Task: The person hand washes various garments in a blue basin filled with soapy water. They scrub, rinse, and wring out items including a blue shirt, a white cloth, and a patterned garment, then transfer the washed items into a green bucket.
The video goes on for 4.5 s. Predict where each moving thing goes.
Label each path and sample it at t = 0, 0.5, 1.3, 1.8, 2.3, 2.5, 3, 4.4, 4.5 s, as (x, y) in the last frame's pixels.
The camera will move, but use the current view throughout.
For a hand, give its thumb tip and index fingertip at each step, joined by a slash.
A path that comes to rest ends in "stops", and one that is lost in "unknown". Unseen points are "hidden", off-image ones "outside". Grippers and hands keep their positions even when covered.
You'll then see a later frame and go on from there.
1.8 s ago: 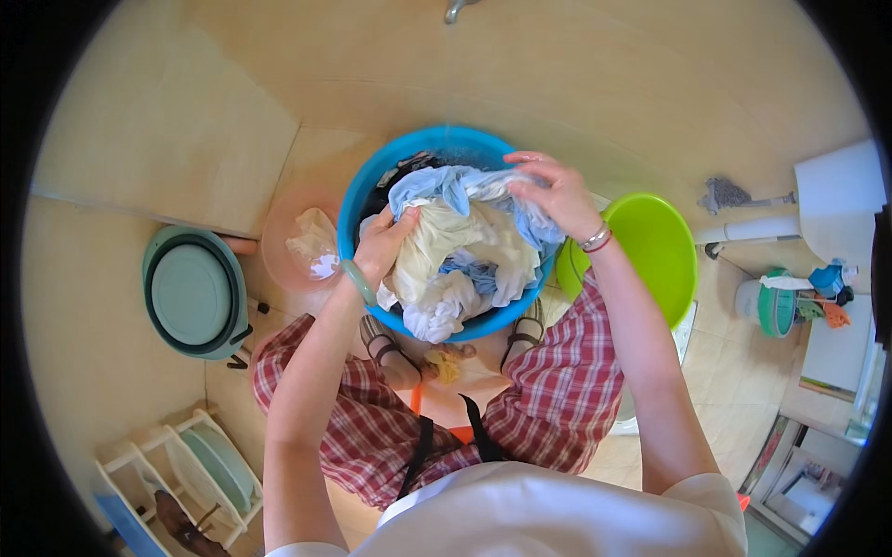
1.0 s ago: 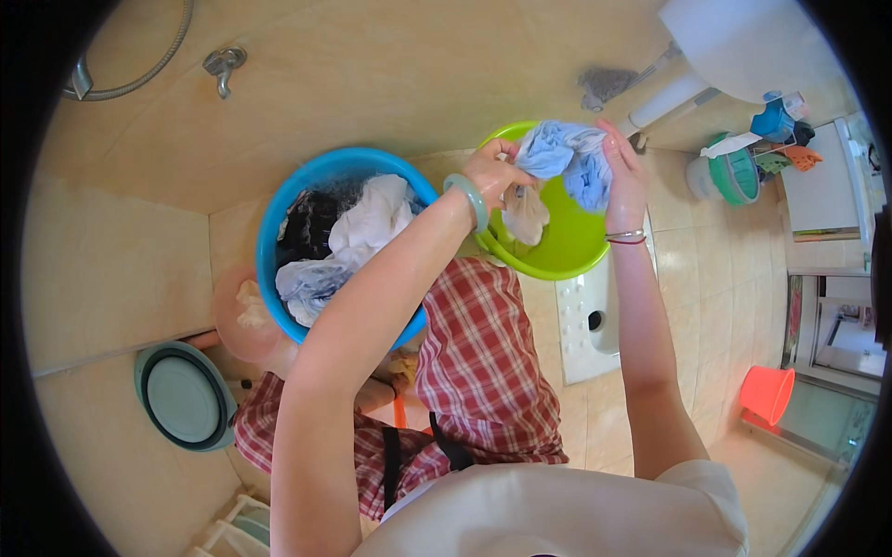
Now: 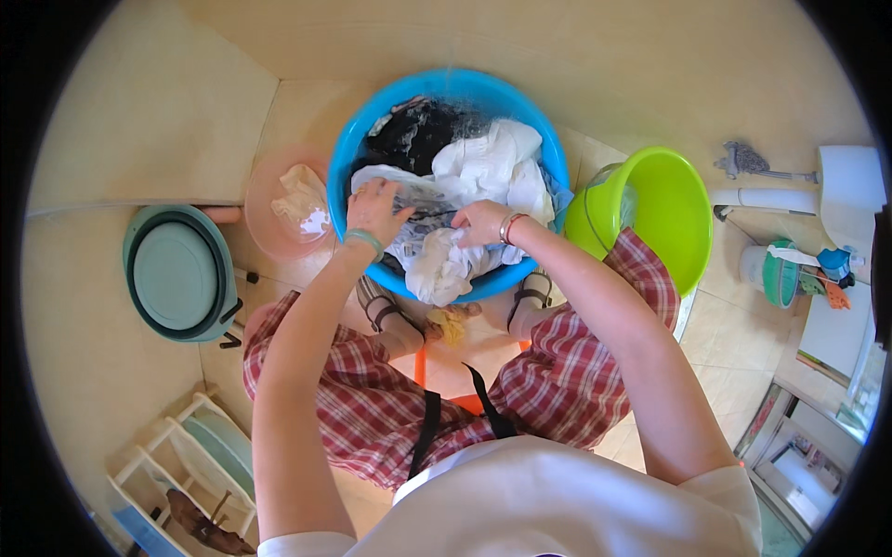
small white cloth: (440, 267) (447, 238) (435, 126) (437, 137) (436, 131) (425, 115) (431, 162) (443, 165) (446, 159)
left hand: (408, 215)/(400, 183) (426, 215)/(427, 211) (406, 139)/(382, 121) (436, 152)/(440, 134) (431, 134)/(430, 130) (408, 123)/(424, 123) (439, 157)/(459, 150) (460, 174)/(471, 163) (459, 167)/(470, 156)
right hand: (462, 243)/(459, 230) (488, 205)/(473, 175) (489, 123)/(494, 92) (446, 151)/(450, 133) (453, 123)/(456, 117) (440, 113)/(437, 100) (419, 184)/(422, 170) (446, 189)/(444, 176) (452, 184)/(454, 176)

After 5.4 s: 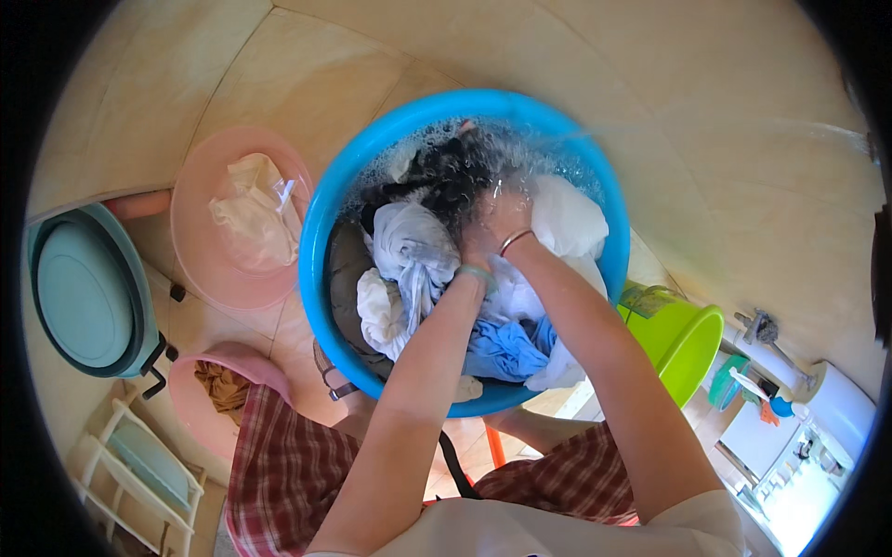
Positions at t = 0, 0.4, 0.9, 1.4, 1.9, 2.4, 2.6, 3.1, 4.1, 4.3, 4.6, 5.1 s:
small white cloth: (488, 220) (487, 245) (474, 211) (482, 216) (487, 241) (506, 219) (493, 235) (488, 222) (478, 236) (488, 236) (492, 234) (526, 227)
left hand: (486, 209)/(485, 198) (492, 214)/(504, 214) (453, 201)/(468, 192) (470, 220)/(483, 213) (490, 221)/(499, 222) (495, 209)/(510, 204) (481, 217)/(497, 213) (467, 208)/(485, 201) (489, 218)/(500, 213) (500, 231)/(510, 224) (476, 211)/(488, 203) (475, 221)/(485, 207)
right hand: (484, 203)/(487, 204) (482, 270)/(487, 261) (473, 203)/(475, 195) (468, 222)/(477, 214) (479, 284)/(486, 277) (504, 194)/(509, 192) (489, 257)/(494, 257) (483, 193)/(486, 191) (482, 232)/(482, 232) (483, 265)/(489, 267) (485, 191)/(495, 168) (578, 188)/(561, 192)

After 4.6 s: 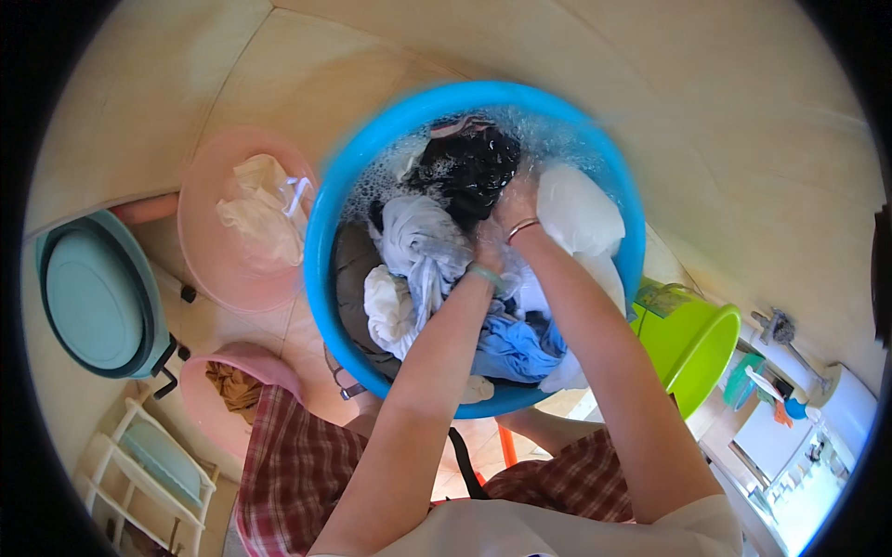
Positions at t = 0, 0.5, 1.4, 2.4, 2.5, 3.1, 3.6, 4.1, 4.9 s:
small white cloth: (502, 230) (535, 225) (498, 215) (562, 268) (565, 285) (573, 302) (597, 323) (582, 338) (722, 362)
left hand: (485, 207)/(497, 198) (482, 218)/(493, 203) (480, 195)/(469, 174) (545, 262)/(568, 240) (542, 273)/(573, 258) (565, 259)/(537, 252) (614, 347)/(630, 355) (585, 366)/(602, 374) (728, 336)/(701, 313)
right hand: (493, 186)/(503, 163) (587, 182)/(570, 186) (498, 182)/(504, 167) (621, 209)/(589, 172) (628, 227)/(575, 186) (615, 272)/(604, 253) (589, 265)/(558, 259) (547, 240)/(520, 235) (778, 315)/(740, 301)

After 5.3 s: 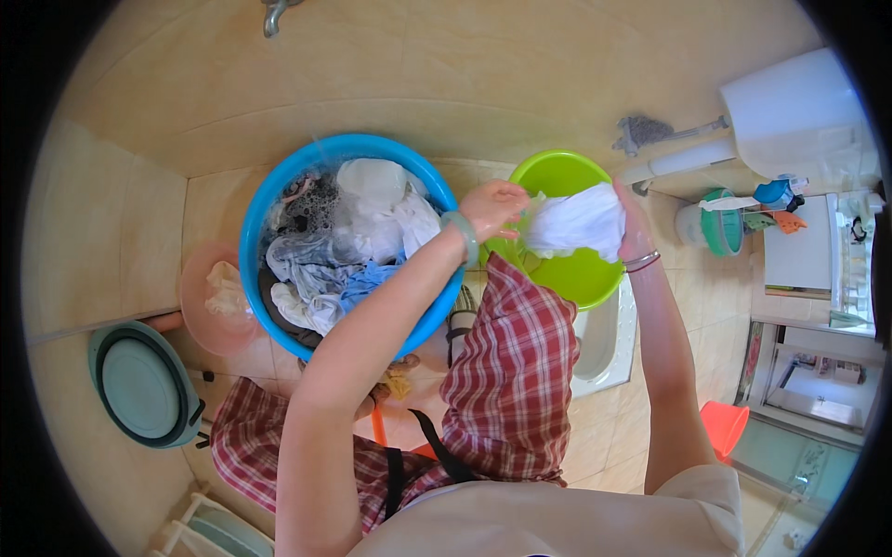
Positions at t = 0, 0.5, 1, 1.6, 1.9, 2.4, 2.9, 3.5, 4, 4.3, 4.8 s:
small white cloth: (576, 223) (526, 249) hidden hidden hidden hidden hidden hidden hidden hidden hidden
blue shirt: (368, 283) (381, 281) (279, 264) (277, 211) (308, 211) (327, 212) (280, 216) (320, 246) (296, 222) (322, 229) (303, 226)
left hand: (528, 200)/(524, 196) (387, 288)/(377, 258) (287, 226)/(272, 203) (225, 209)/(215, 193) (316, 219)/(304, 203) (332, 226)/(325, 224) (274, 218)/(292, 211) (329, 243)/(341, 233) (318, 223)/(283, 207) (326, 235)/(312, 215) (294, 214)/(304, 211)
right hand: (620, 177)/(591, 181) (528, 207)/(529, 199) (411, 272)/(376, 196) (355, 176)/(358, 154) (324, 225)/(316, 200) (349, 224)/(353, 215) (299, 226)/(296, 198) (309, 258)/(314, 256) (320, 210)/(318, 192) (338, 225)/(332, 204) (305, 217)/(300, 209)

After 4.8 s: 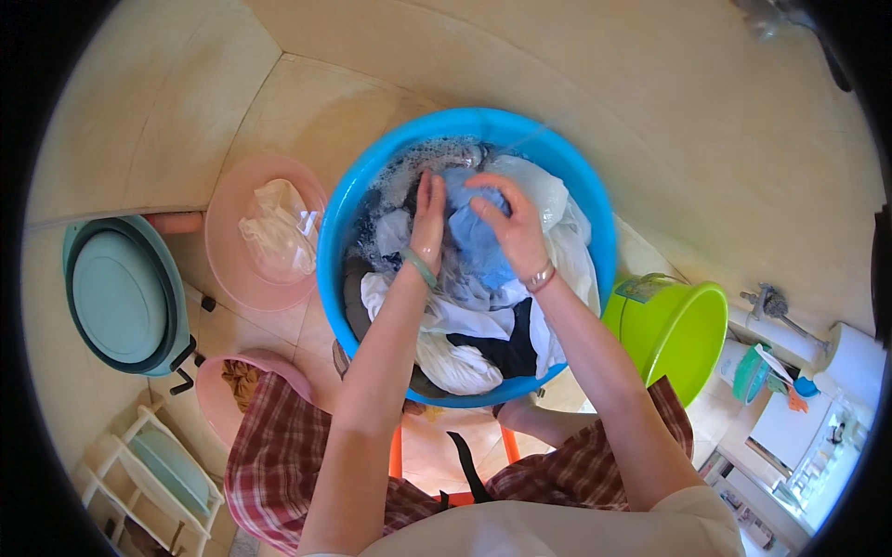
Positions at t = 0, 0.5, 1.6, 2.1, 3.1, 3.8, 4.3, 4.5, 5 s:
blue shirt: (474, 226) (481, 256) (481, 245) (488, 264) (482, 256) (492, 253) (477, 265) (487, 262) (496, 245)
left hand: (433, 181)/(434, 176) (439, 222)/(457, 204) (468, 231)/(462, 209) (448, 219)/(466, 215) (459, 222)/(476, 224) (454, 218)/(473, 217) (439, 238)/(468, 227) (455, 223)/(477, 219) (448, 212)/(468, 219)
right hand: (472, 209)/(469, 193) (463, 309)/(459, 285) (476, 249)/(474, 241) (470, 210)/(474, 208) (475, 240)/(480, 230) (479, 209)/(483, 205) (445, 240)/(450, 233) (477, 203)/(486, 198) (494, 199)/(497, 187)

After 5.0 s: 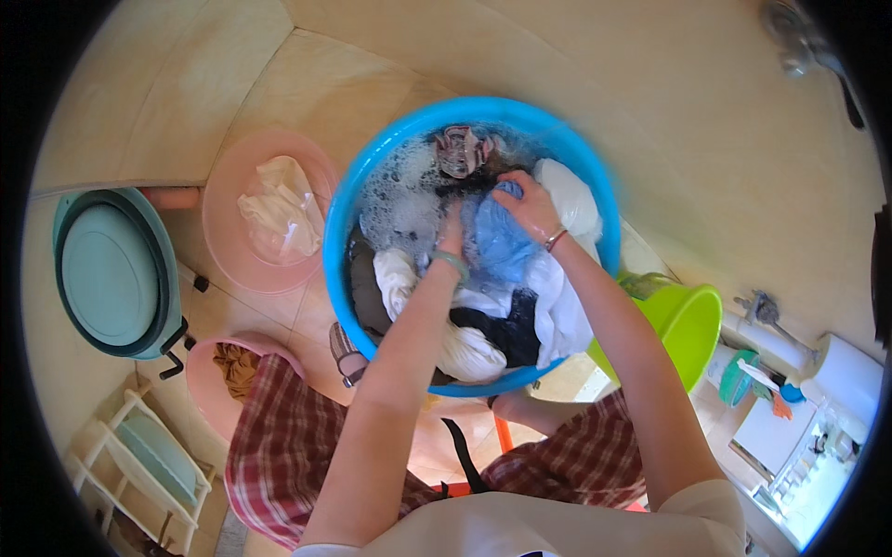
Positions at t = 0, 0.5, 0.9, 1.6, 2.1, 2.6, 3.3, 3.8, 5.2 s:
blue shirt: (499, 234) (516, 227) (533, 259) (524, 256) (481, 233) (465, 239) (630, 272) (834, 393) (486, 246)
left hand: (452, 200)/(471, 208) (501, 275)/(486, 258) (579, 206)/(550, 229) (447, 247)/(449, 223) (461, 224)/(449, 215) (443, 227)/(437, 218) (620, 145)/(591, 137) unknown
right hand: (501, 188)/(504, 177) (578, 186)/(564, 177) (558, 248)/(568, 196) (579, 245)/(586, 221) (489, 224)/(499, 213) (483, 220)/(482, 211) (732, 253)/(708, 225) unknown

